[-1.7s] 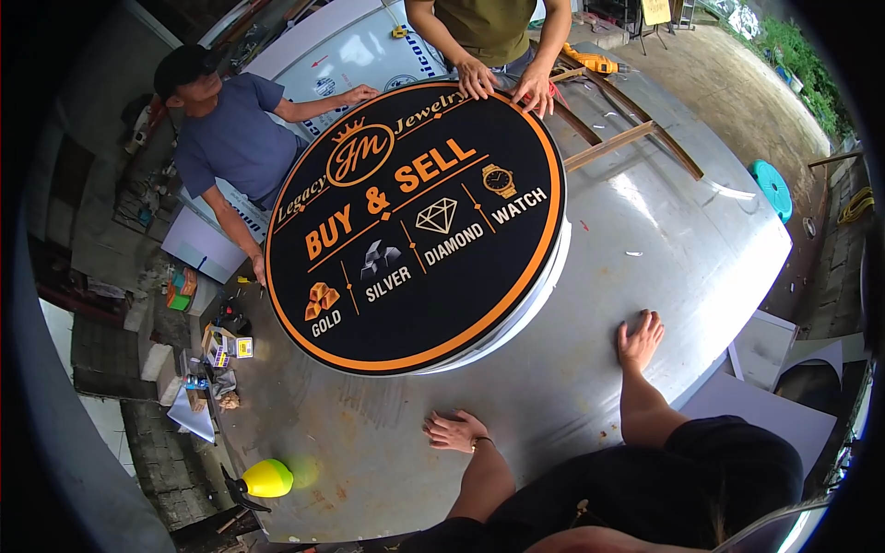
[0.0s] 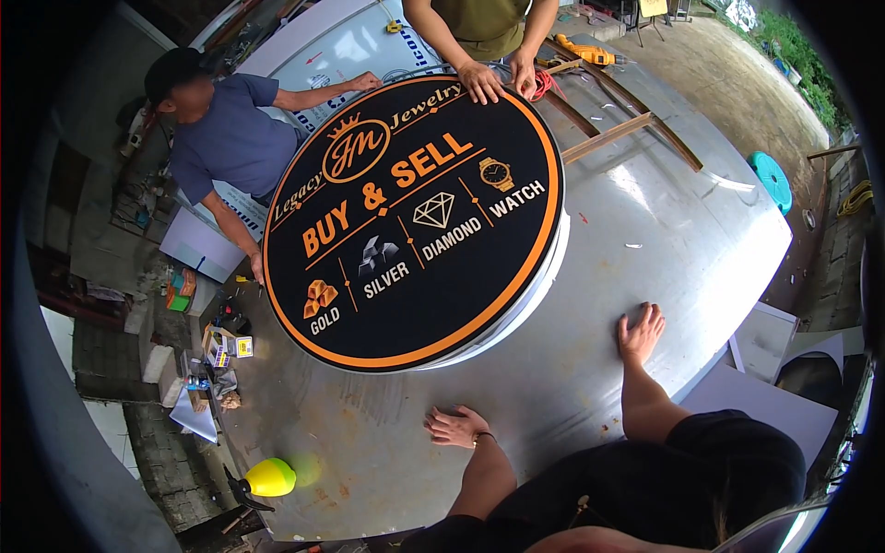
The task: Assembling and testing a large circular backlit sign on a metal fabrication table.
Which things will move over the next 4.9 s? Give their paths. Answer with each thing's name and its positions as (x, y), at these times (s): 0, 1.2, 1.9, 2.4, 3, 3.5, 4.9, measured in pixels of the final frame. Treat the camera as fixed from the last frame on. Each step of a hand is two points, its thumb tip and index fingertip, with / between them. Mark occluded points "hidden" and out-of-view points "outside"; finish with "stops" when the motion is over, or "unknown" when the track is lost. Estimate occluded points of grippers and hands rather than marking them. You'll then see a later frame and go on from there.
left hand: (456, 409)/(433, 409) (455, 408)/(432, 408) (454, 400)/(434, 403) (645, 423)/(645, 392) (692, 361)/(690, 330) (701, 344)/(700, 318) (633, 368)/(612, 353)
right hand: (628, 317)/(649, 303) (628, 315)/(648, 301) (633, 313)/(652, 298) (582, 350)/(579, 347) (614, 330)/(596, 328) (633, 314)/(615, 321) (648, 318)/(636, 330)

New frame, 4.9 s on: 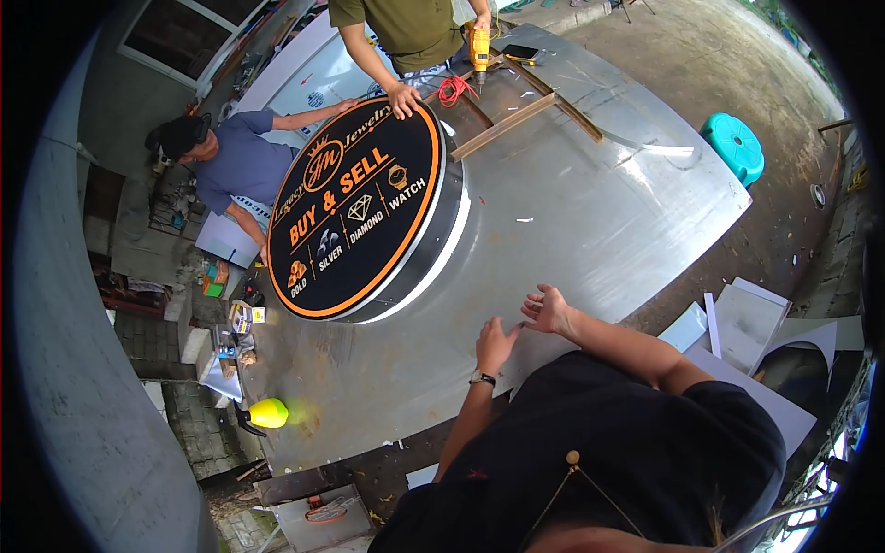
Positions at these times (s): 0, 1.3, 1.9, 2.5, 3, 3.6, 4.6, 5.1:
left hand: (519, 328)/(500, 313) (489, 353)/(469, 358) (434, 306)/(419, 308) (319, 307)/(307, 328) stops
right hand: (540, 284)/(529, 294) (617, 252)/(612, 263) (503, 179)/(510, 171) (433, 128)/(447, 114) (436, 127)/(445, 114) unknown

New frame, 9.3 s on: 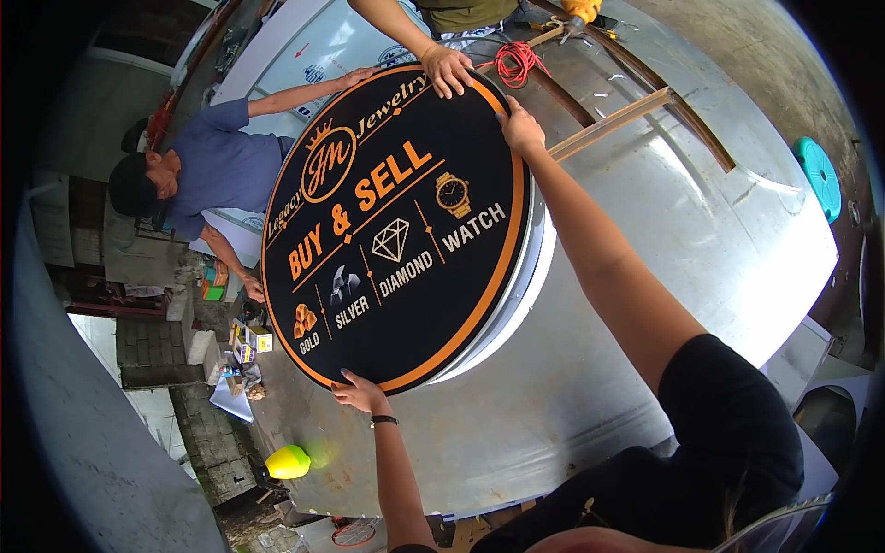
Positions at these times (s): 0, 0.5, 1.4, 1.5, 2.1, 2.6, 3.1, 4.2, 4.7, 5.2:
round black and orange jewelry sign: (391, 218) (386, 230) (378, 232) (378, 232) (385, 226) stops

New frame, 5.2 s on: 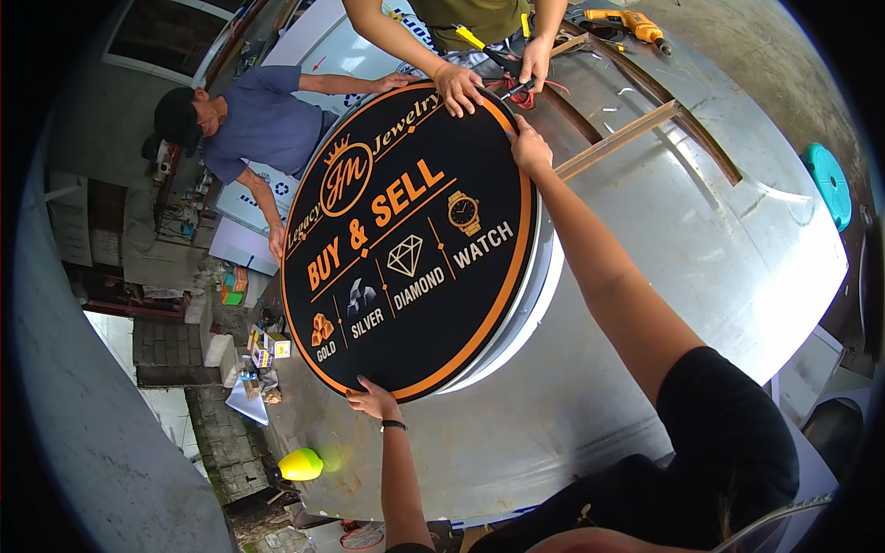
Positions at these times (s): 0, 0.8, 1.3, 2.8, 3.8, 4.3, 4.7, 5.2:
right hand: (509, 131)/(519, 114) (508, 131)/(518, 113) (508, 130)/(519, 113) (493, 123)/(517, 110) (488, 127)/(517, 107) stops

